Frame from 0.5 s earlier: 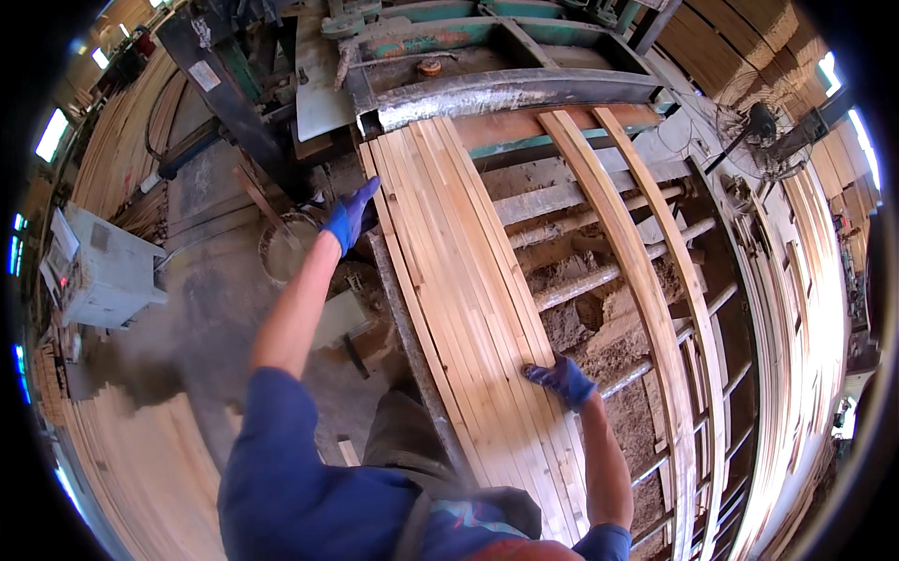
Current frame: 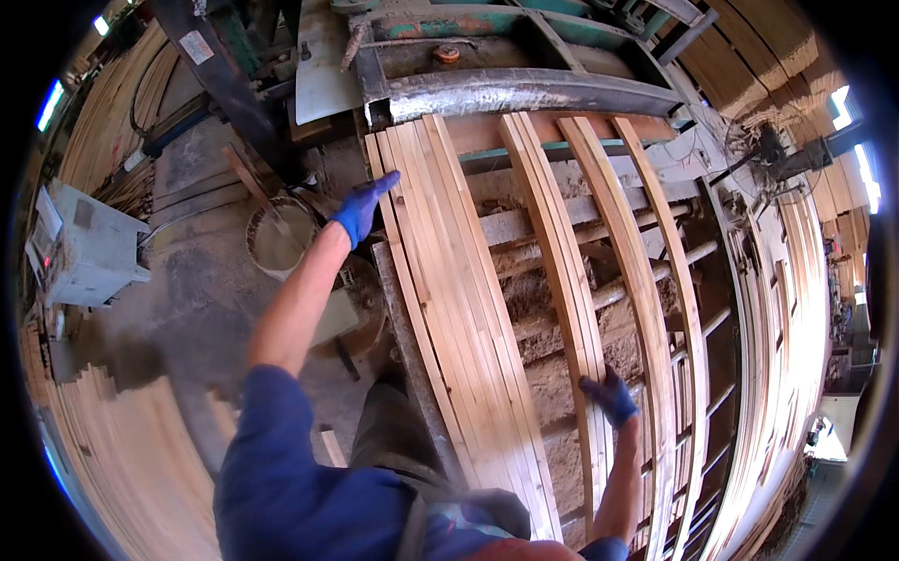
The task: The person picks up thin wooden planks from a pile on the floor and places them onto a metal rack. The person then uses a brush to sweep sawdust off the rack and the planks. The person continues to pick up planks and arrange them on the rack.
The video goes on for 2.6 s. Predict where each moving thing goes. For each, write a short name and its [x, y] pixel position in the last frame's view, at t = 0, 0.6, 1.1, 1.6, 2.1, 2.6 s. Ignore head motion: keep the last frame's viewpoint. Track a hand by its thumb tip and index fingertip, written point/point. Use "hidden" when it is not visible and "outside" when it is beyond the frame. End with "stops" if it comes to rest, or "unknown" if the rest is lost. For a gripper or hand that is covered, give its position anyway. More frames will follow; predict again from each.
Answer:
bundle of thin wooden planks: [577, 316] [569, 299] [569, 299] [569, 299] [569, 299] [570, 365]
bundle of thin wooden planks: [496, 320] [492, 310] [525, 301] [531, 324] stops
wide bundle of thin wooden planks: [452, 325] [452, 325] [452, 325] [449, 320] [448, 323] [462, 381]
left hand: [394, 176]/[395, 176] [392, 179]/[394, 183] [404, 182]/[404, 187] [408, 179]/[412, 189] [406, 179]/[401, 194] [450, 323]/[436, 266]
right hand: [588, 382]/[598, 364] [509, 413]/[507, 399] [544, 390]/[562, 368] [472, 391]/[486, 383] [492, 388]/[491, 380] [590, 418]/[591, 422]

